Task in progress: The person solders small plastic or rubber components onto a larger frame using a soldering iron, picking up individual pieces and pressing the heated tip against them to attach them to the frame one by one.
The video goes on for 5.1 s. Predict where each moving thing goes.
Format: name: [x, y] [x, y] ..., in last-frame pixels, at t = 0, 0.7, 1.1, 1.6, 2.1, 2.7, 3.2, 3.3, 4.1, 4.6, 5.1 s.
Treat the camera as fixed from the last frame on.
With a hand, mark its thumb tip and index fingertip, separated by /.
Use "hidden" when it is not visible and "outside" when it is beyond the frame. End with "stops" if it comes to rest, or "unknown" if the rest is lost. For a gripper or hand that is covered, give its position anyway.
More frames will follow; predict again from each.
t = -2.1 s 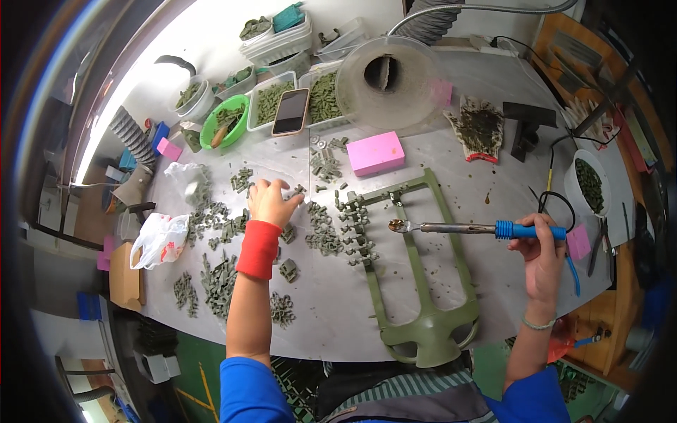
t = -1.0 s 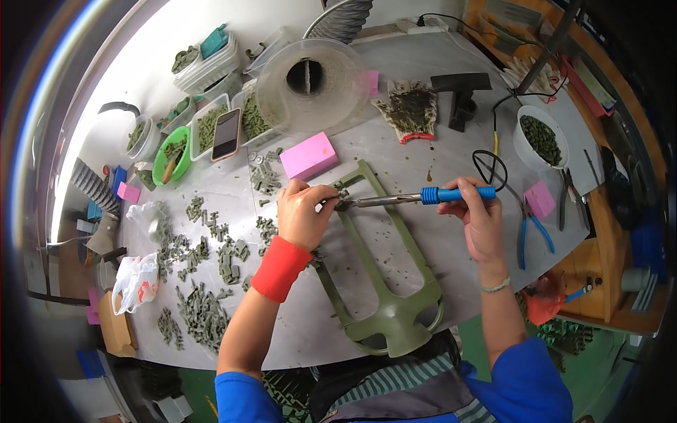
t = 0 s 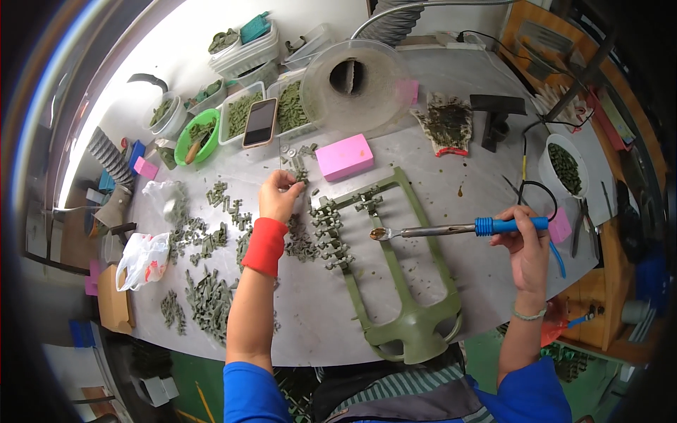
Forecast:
blue-handled soldering iron: [463, 228] [465, 230] [465, 225] [455, 220] [455, 219] [468, 236] [469, 236] [475, 235] [460, 228] [477, 239] [478, 248]
small green wax piece: [299, 180] [270, 205] [362, 212] [371, 213] [371, 213] [370, 214] [370, 214] [370, 214] hidden hidden hidden
small green wax piece: hidden hidden hidden hidden hidden hidden [274, 187] [288, 186] [381, 225] stops
left hand: [302, 186]/[294, 182] [266, 200]/[266, 195] [361, 220]/[361, 211] [371, 215]/[371, 207] [370, 216]/[371, 208] [325, 177]/[320, 173] [276, 191]/[268, 182] [287, 191]/[280, 184] [375, 226]/[375, 218] [356, 203]/[356, 194] [305, 159]/[313, 147]
right hand: [520, 212]/[507, 215] [526, 213]/[511, 218] [519, 211]/[506, 215] [504, 210]/[491, 214] [504, 208]/[490, 213] [525, 217]/[512, 222] [531, 217]/[517, 223] [534, 218]/[520, 224] [510, 216]/[497, 221] [533, 220]/[521, 225] [536, 226]/[523, 235]

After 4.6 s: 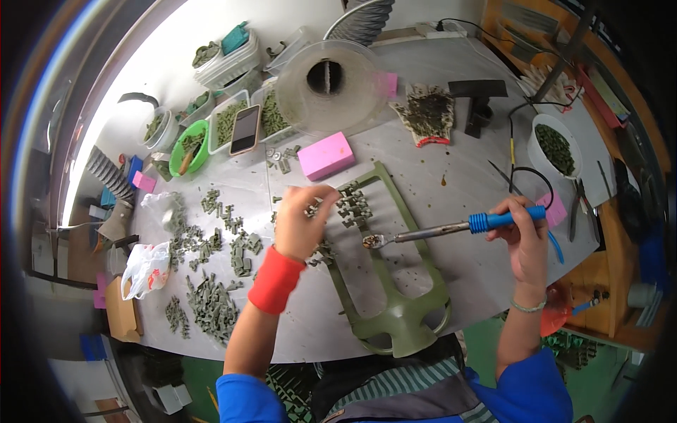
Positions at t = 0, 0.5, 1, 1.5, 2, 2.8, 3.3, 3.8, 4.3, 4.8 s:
blue-handled soldering iron: [457, 227] [459, 236] [459, 230] [446, 226] [464, 235] [460, 243] [458, 235] [450, 233] [468, 244] [464, 252]
small green wax piece: hidden hidden [335, 225] [365, 228] [367, 227] [359, 229] hidden hidden hidden hidden
small green wax piece: hidden hidden hidden hidden [227, 231] [227, 230] [359, 244] [369, 239] [364, 241] [364, 241]
left hand: [333, 201]/[333, 192] [287, 162]/[293, 149] [328, 232]/[329, 219] [361, 233]/[359, 226] [360, 233]/[359, 223] [231, 234]/[224, 228] [355, 248]/[355, 238] [364, 245]/[364, 236] [340, 227]/[337, 219] [233, 231]/[229, 224]
right hand: [516, 203]/[504, 209] [519, 209]/[506, 220] [518, 208]/[505, 214] [500, 207]/[487, 212] [525, 209]/[514, 213] [527, 214]/[515, 220] [519, 213]/[507, 216] [504, 210]/[491, 217] [532, 215]/[520, 222] [529, 221]/[518, 230]

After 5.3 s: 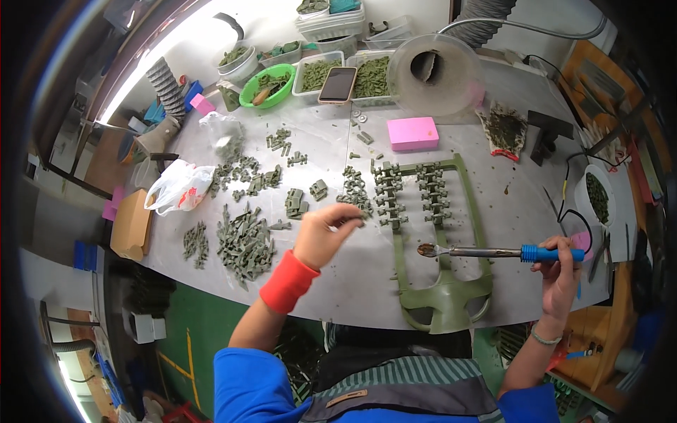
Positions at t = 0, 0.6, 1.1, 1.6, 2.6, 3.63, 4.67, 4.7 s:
blue-handled soldering iron: [505, 253] [477, 249] [473, 244] [484, 261] [507, 261] [512, 244] [556, 207] [556, 206]
small green wax piece: [362, 220] [396, 231] [397, 232] [393, 226] stops
small green wax piece: [297, 160] [297, 160] [297, 160] [300, 160] [316, 177] [443, 226] [433, 222] [433, 222]
left hand: [359, 222]/[360, 213] [390, 233]/[393, 226] [393, 233]/[395, 226] [301, 161]/[302, 154] [308, 174]/[313, 167] [435, 230]/[438, 221] [376, 281]/[373, 269] [364, 260]/[361, 248]
right hand: [565, 241]/[554, 246] [532, 241]/[520, 243] [524, 238]/[512, 239] [544, 243]/[533, 248] [567, 249]/[555, 254] [557, 242]/[546, 242] [603, 226]/[592, 225] [604, 226]/[593, 224]

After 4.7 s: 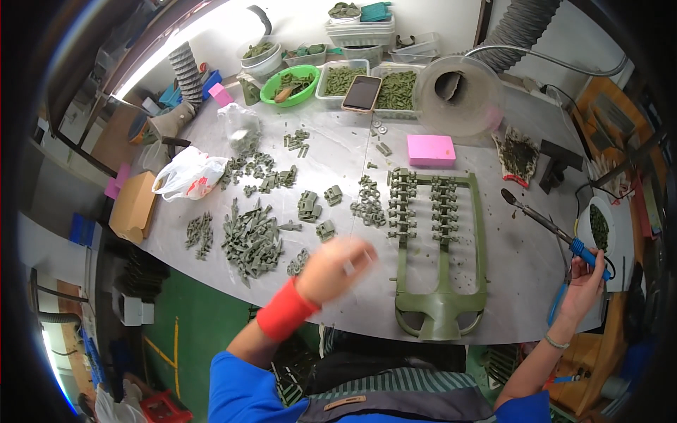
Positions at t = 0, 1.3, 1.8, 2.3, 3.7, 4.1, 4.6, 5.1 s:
blue-handled soldering iron: [559, 233] [554, 224] [553, 226] [553, 227] [538, 226] [531, 222] [531, 219] [539, 238]
green wax block: [308, 201] [362, 186] [369, 192] [368, 194] [470, 173] [479, 183] stops
left hand: [372, 269]/[370, 258] [363, 203]/[352, 181] [369, 207]/[353, 180] [369, 208]/[355, 182] [462, 177]/[462, 166] [471, 184]/[474, 176] [469, 185]/[472, 177] [430, 157]/[428, 145]
right hand: [602, 254]/[592, 253] [596, 244]/[587, 242] [596, 245]/[587, 243] [597, 246]/[587, 245] [578, 240]/[569, 238] [565, 234]/[555, 232] [563, 231]/[554, 229] [583, 250]/[574, 249]

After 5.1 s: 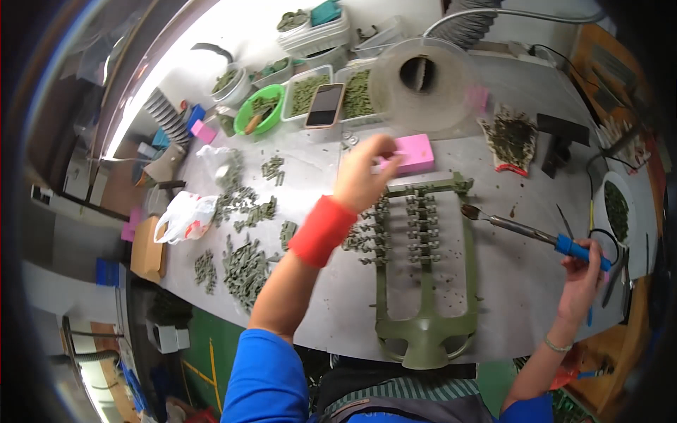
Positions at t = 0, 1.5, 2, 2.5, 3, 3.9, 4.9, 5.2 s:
blue-handled soldering iron: [542, 237] [544, 243] [540, 242] [532, 230] [533, 229] [543, 251] [534, 238] [536, 242]
green wax block: hidden [303, 206] [428, 195] [462, 193] stops
green wax block: [289, 228] [289, 228] [289, 228] [289, 228] [289, 228] [284, 215] [468, 206] [462, 205]
left hand: [398, 166]/[393, 153] [303, 213]/[302, 194] [418, 203]/[419, 189] [454, 197]/[458, 184] [454, 196]/[456, 182] [289, 223]/[286, 212] [459, 207]/[461, 196] [453, 206]/[455, 195]
right hand: [596, 247]/[585, 246] [601, 254]/[590, 253] [593, 252]/[581, 249] [578, 238]/[566, 237] [576, 236]/[564, 235] [599, 257]/[588, 255] [576, 244]/[565, 242] [586, 249]/[574, 247]

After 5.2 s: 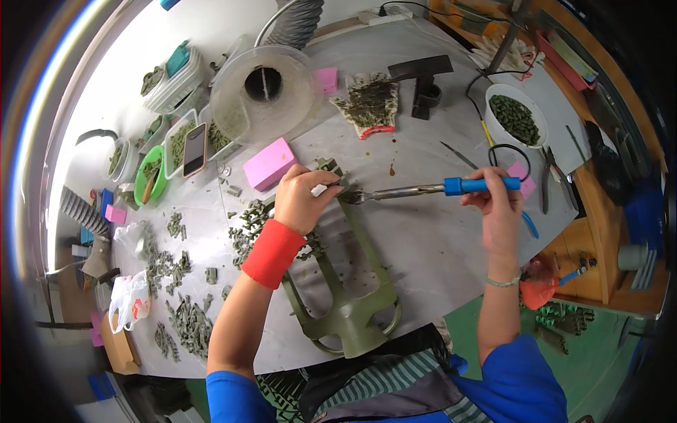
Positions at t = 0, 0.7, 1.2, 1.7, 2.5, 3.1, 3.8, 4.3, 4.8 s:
blue-handled soldering iron: [433, 188] [444, 203] [453, 203] [441, 198] [445, 202] [453, 209] [450, 207] [438, 202] [465, 208]
green wax block: [212, 275] [216, 269] [237, 236] [349, 194] [346, 194] [352, 193] hidden hidden hidden
green wax block: [230, 294] [230, 294] [230, 294] [230, 294] [230, 294] [229, 293] [346, 207] [359, 208] [347, 208]
left hand: [337, 189]/[335, 178] [218, 272]/[206, 266] [237, 242]/[236, 228] [344, 200]/[342, 187] [340, 200]/[338, 184] [239, 295]/[224, 284] [345, 214]/[341, 201] [354, 209]/[350, 198] [348, 213]/[344, 198]
right hand: [493, 173]/[480, 176] [512, 179]/[499, 185] [519, 184]/[507, 187] [500, 181]/[486, 184] [508, 181]/[496, 182] [521, 184]/[508, 190] [512, 188]/[499, 189] [494, 184]/[481, 189] [530, 188]/[517, 188]

